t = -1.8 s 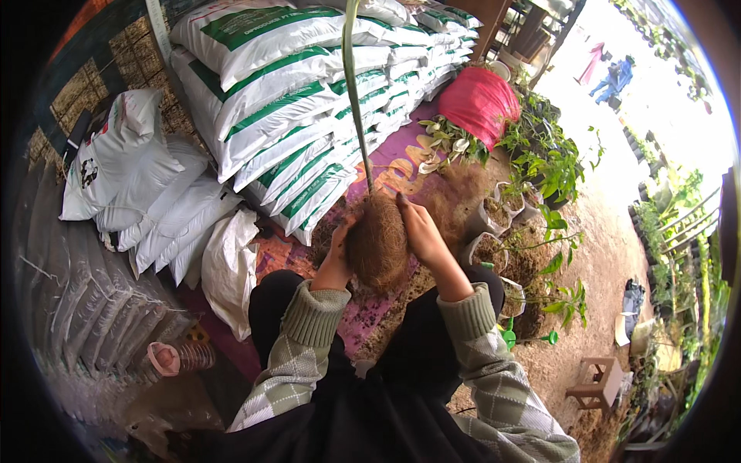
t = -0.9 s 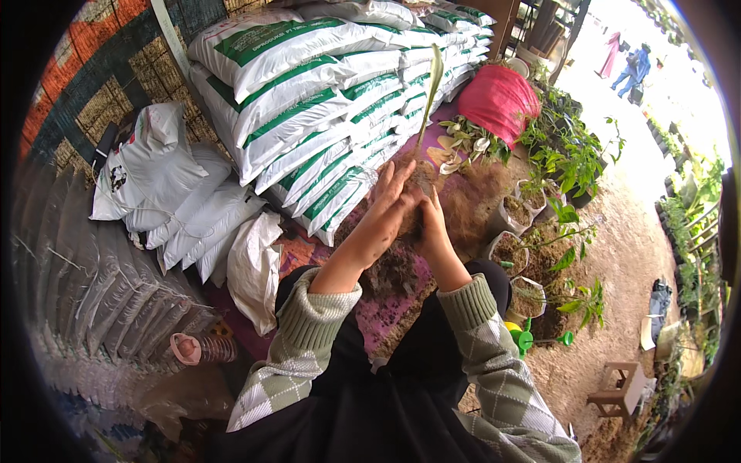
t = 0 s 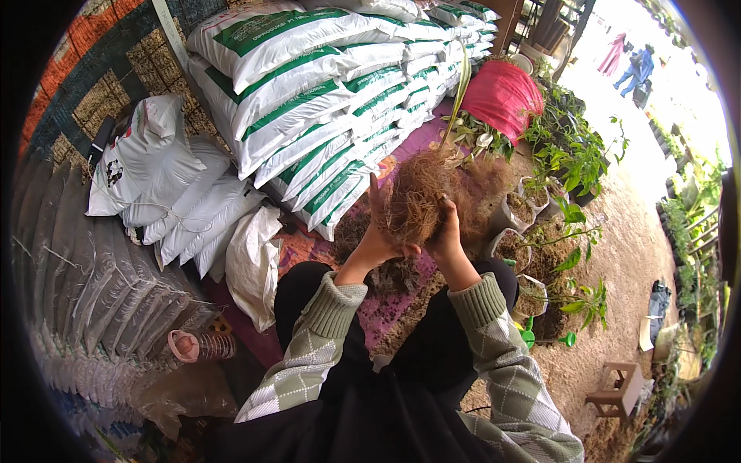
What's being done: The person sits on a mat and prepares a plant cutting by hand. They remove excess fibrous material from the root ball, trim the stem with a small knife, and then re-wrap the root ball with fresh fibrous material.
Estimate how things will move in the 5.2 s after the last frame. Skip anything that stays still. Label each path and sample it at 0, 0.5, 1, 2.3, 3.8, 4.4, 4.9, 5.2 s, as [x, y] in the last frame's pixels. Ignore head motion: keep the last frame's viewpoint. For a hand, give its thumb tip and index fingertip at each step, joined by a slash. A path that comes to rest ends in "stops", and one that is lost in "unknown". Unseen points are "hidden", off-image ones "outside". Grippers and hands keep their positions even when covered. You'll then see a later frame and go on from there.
plant cutting with coir-wrapped root ball: [419, 197] [394, 200] [389, 197] [368, 206] [383, 208] [401, 229] [389, 228] [383, 227]
left hand: [420, 255]/[376, 175] [374, 206]/[364, 167] [404, 227]/[380, 179] [387, 219]/[364, 179] [362, 204]/[363, 196] [383, 208]/[388, 189] [359, 201]/[393, 193] [352, 202]/[384, 196]
right hand: [439, 197]/[424, 180] [399, 209]/[420, 182] [413, 205]/[410, 177] [418, 213]/[410, 173] [378, 242]/[405, 185] [409, 236]/[417, 184] [435, 192]/[402, 196] [410, 203]/[402, 193]

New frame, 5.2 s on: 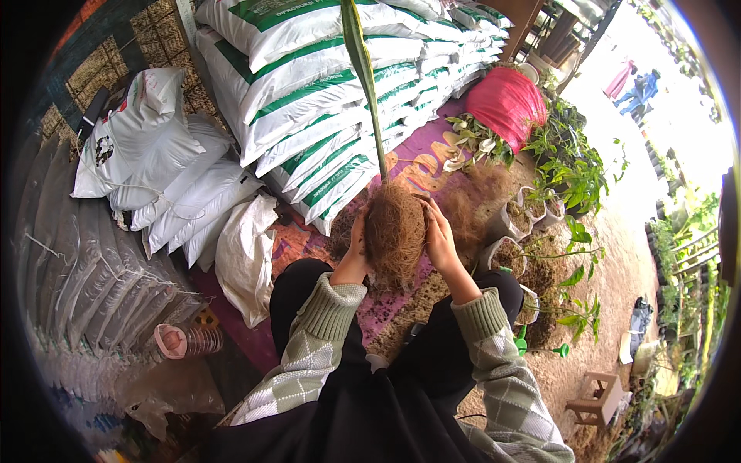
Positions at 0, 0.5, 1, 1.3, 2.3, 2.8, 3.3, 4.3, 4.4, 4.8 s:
plant cutting with coir-wrapped root ball: [394, 229] [396, 228] [383, 224] [382, 226] [440, 210] [414, 214] [419, 219] [390, 262] stops
left hand: [365, 201]/[397, 197] [365, 201]/[394, 195] [346, 201]/[381, 189] [349, 200]/[382, 188] [361, 199]/[363, 175] [393, 218]/[391, 193] [394, 216]/[378, 193] [354, 162]/[334, 142] [351, 162]/[332, 141] [361, 170]/[340, 144]
right hand: [424, 208]/[414, 196] [410, 232]/[419, 191] [439, 202]/[409, 177] [402, 218]/[406, 183] [442, 219]/[440, 198] [408, 226]/[408, 206] [423, 221]/[414, 211] [377, 263]/[406, 269] stops

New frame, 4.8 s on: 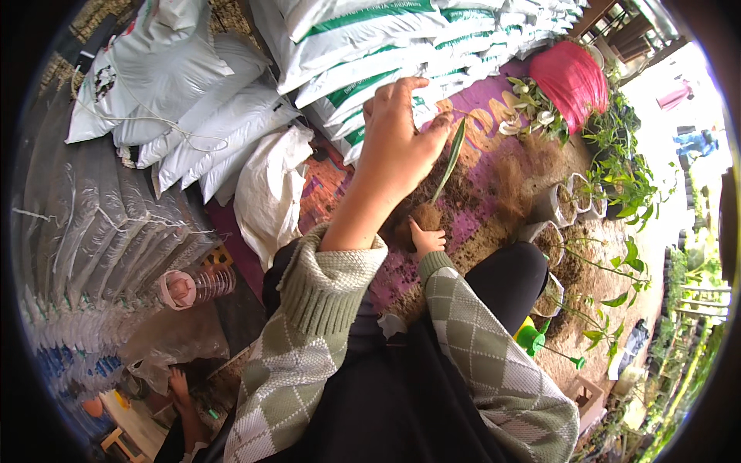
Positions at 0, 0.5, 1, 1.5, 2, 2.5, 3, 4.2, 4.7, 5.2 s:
left hand: [443, 125]/[420, 85] [452, 132]/[433, 95] [512, 218]/[528, 185] [454, 282]/[449, 242] [445, 222]/[439, 190] [437, 222]/[434, 200] [441, 215]/[446, 202] [454, 216]/[444, 179] [457, 223]/[434, 182] [458, 230]/[458, 203]
right hand: [408, 220]/[445, 232] [434, 207]/[456, 219] [499, 243]/[523, 229] [503, 240]/[513, 229] [475, 237]/[486, 222] [454, 227]/[458, 213] [462, 225]/[460, 220] [494, 192]/[500, 150] [508, 68]/outside [537, 186]/[535, 162]

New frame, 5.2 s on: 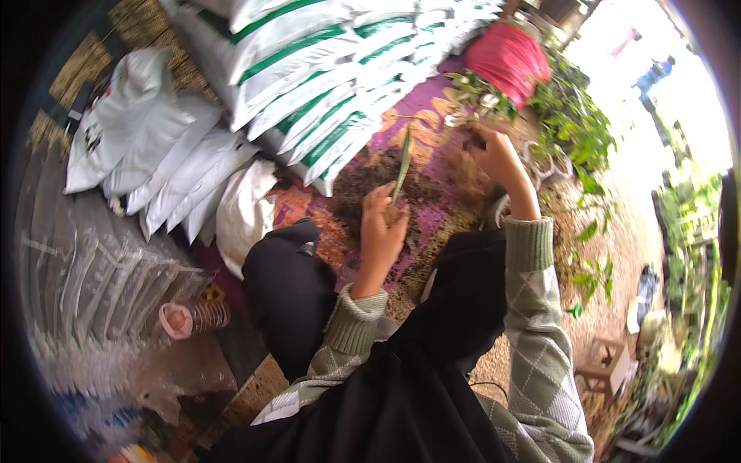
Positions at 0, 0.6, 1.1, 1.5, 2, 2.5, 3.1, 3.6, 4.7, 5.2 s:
thin pale green string: hidden hidden [535, 260] [535, 260] [521, 264] [504, 260] [483, 256] hidden [411, 137] [406, 127]
left hand: [403, 208]/[395, 183] [411, 164]/[414, 125] [437, 151]/[446, 130] [375, 121]/[377, 106] [400, 146]/[399, 134] [413, 172]/[407, 152] [382, 177]/[374, 158] [382, 178]/[375, 157] [392, 154]/[389, 149] [388, 133]/[390, 132]
right hand: [468, 151]/[461, 131] [437, 164]/[431, 143] [489, 279]/[495, 267] [493, 268]/[505, 263] [481, 269]/[484, 263] [498, 266]/[503, 260] [490, 262]/[486, 261] [462, 210]/[467, 190] [446, 120]/[441, 113] [418, 132]/[411, 119]

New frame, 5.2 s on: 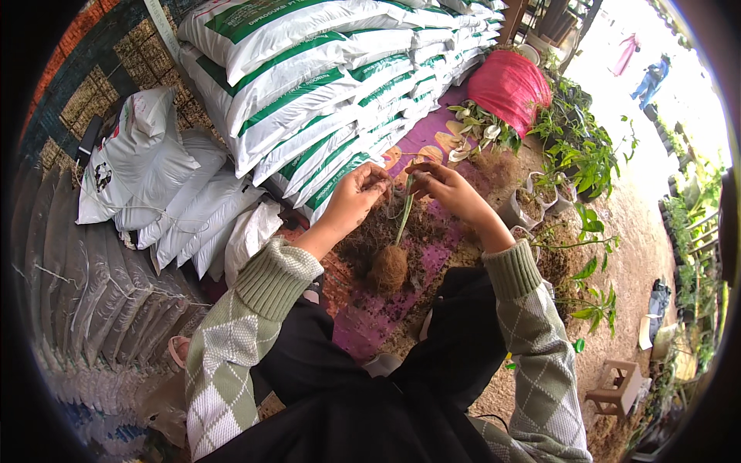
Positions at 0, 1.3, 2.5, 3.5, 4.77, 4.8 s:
thin pale green string: [396, 185] [398, 195] [384, 186] [365, 164] [358, 171] [353, 172]
left hand: [384, 183]/[386, 182] [371, 188]/[371, 180] [378, 198]/[382, 181] [346, 163]/[347, 147] [330, 175]/[329, 164] [332, 177]/[332, 165]
right hand: [413, 182]/[407, 167] [449, 170]/[454, 160] [396, 188]/[400, 169] [387, 173]/[381, 173] [395, 183]/[394, 163] [387, 186]/[386, 166]

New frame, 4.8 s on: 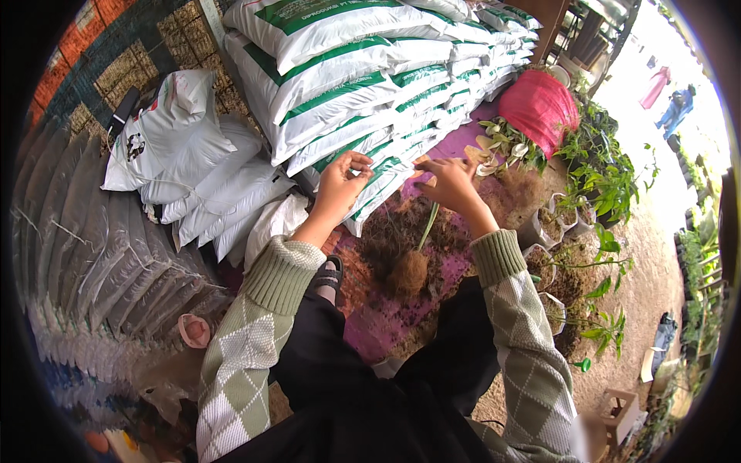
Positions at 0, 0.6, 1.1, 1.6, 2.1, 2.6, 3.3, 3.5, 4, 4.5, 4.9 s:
thin pale green string: [389, 172] [384, 174] [378, 167] [378, 159] [407, 169] hidden hidden hidden hidden hidden hidden
left hand: [368, 174]/[370, 164] [368, 189]/[373, 172] [358, 165]/[353, 157] [359, 156]/[354, 153] [392, 183]/[378, 172] [376, 198]/[377, 187] [382, 203]/[383, 193] [382, 205]/[385, 193] [373, 204]/[377, 192] [353, 208]/[356, 196] [365, 209]/[367, 196]
right hand: [419, 191]/[419, 171] [407, 175]/[395, 179] [421, 164]/[407, 162] [422, 156]/[410, 152] [446, 172]/[436, 166] [549, 266]/[549, 262] [543, 305]/[543, 302] [536, 313]/[540, 306] [535, 306]/[537, 299] [504, 308]/[505, 303] [496, 312]/[498, 307]

